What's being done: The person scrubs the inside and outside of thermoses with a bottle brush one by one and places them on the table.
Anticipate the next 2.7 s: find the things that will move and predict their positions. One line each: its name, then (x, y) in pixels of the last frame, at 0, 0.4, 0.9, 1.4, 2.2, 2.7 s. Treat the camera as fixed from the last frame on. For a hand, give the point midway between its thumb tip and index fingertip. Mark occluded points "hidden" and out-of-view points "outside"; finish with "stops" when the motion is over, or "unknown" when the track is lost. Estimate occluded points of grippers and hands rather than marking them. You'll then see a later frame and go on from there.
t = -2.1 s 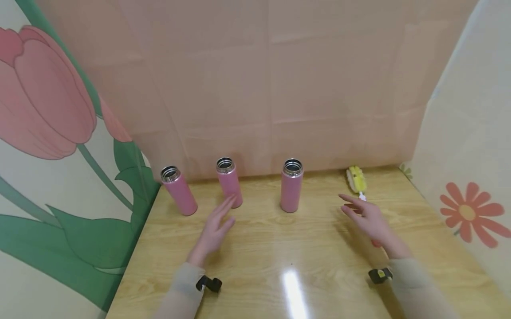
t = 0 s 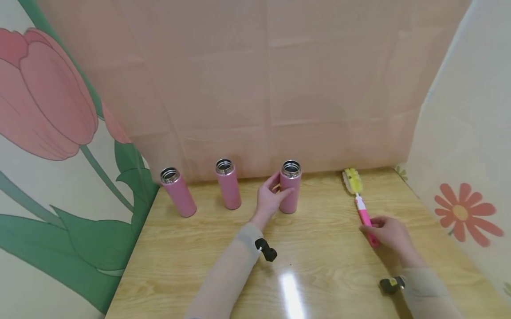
yellow sponge bottle brush with pink handle: (361, 206) (362, 204) (372, 198) (380, 181) (344, 135) (322, 130)
right hand: (376, 225) (379, 221) (404, 205) (422, 180) (387, 110) (347, 101)

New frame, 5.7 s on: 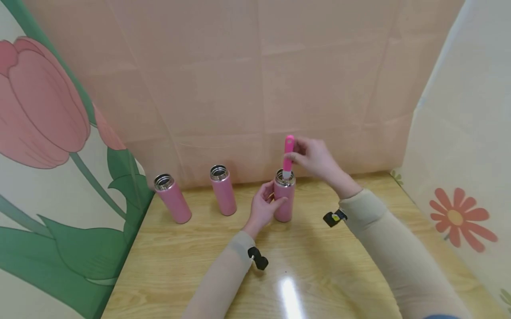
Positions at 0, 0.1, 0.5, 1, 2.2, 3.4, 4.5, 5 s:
pink thermos: (283, 197) (283, 197) (284, 196) (285, 198) (279, 201) (273, 207) stops
yellow sponge bottle brush with pink handle: (287, 173) (284, 178) (289, 177) (287, 179) (301, 158) (295, 173) (298, 173) (302, 169)
left hand: (291, 189) (291, 189) (292, 189) (293, 190) (288, 194) (284, 200) stops
right hand: (297, 154) (294, 163) (299, 165) (297, 166) (318, 140) (311, 165) (314, 160) (321, 153)

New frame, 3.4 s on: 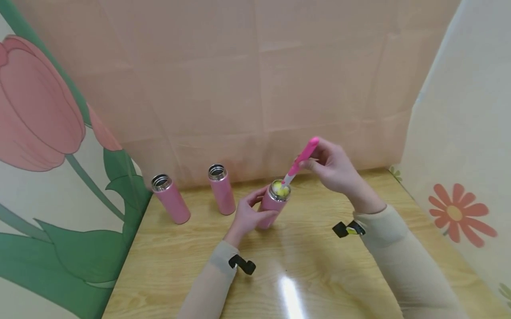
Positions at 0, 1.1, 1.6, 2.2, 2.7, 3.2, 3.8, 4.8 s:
yellow sponge bottle brush with pink handle: (294, 171) (296, 171) (300, 167) (301, 166) (296, 173) (289, 184) (287, 185) (309, 164)
right hand: (309, 162) (313, 157) (319, 150) (322, 148) (313, 160) (304, 173) (301, 176) (329, 144)

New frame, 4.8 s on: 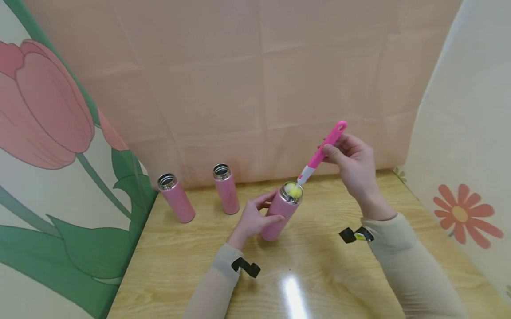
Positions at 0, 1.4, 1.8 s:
pink thermos: (280, 214) (273, 210) (266, 210)
yellow sponge bottle brush with pink handle: (313, 164) (324, 155) (354, 135)
left hand: (291, 202) (285, 200) (277, 201)
right hand: (333, 144) (355, 129) (395, 110)

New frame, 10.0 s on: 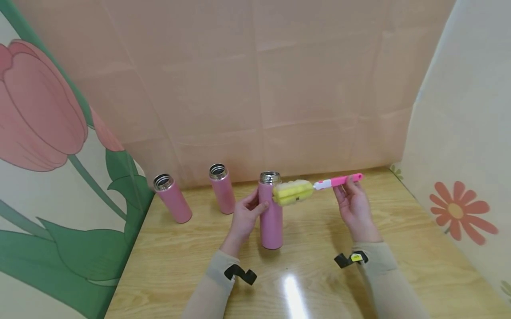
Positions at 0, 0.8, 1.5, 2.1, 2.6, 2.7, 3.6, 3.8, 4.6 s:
yellow sponge bottle brush with pink handle: (323, 184) (312, 200) (311, 207) (313, 200) (314, 193) (316, 191) (315, 187) (317, 185) (315, 194)
left hand: (275, 193) (266, 187) (266, 186) (268, 189) (269, 191) stops
right hand: (358, 177) (341, 185) (338, 189) (342, 186) (345, 183) (346, 183) (349, 182) (350, 180) (348, 184)

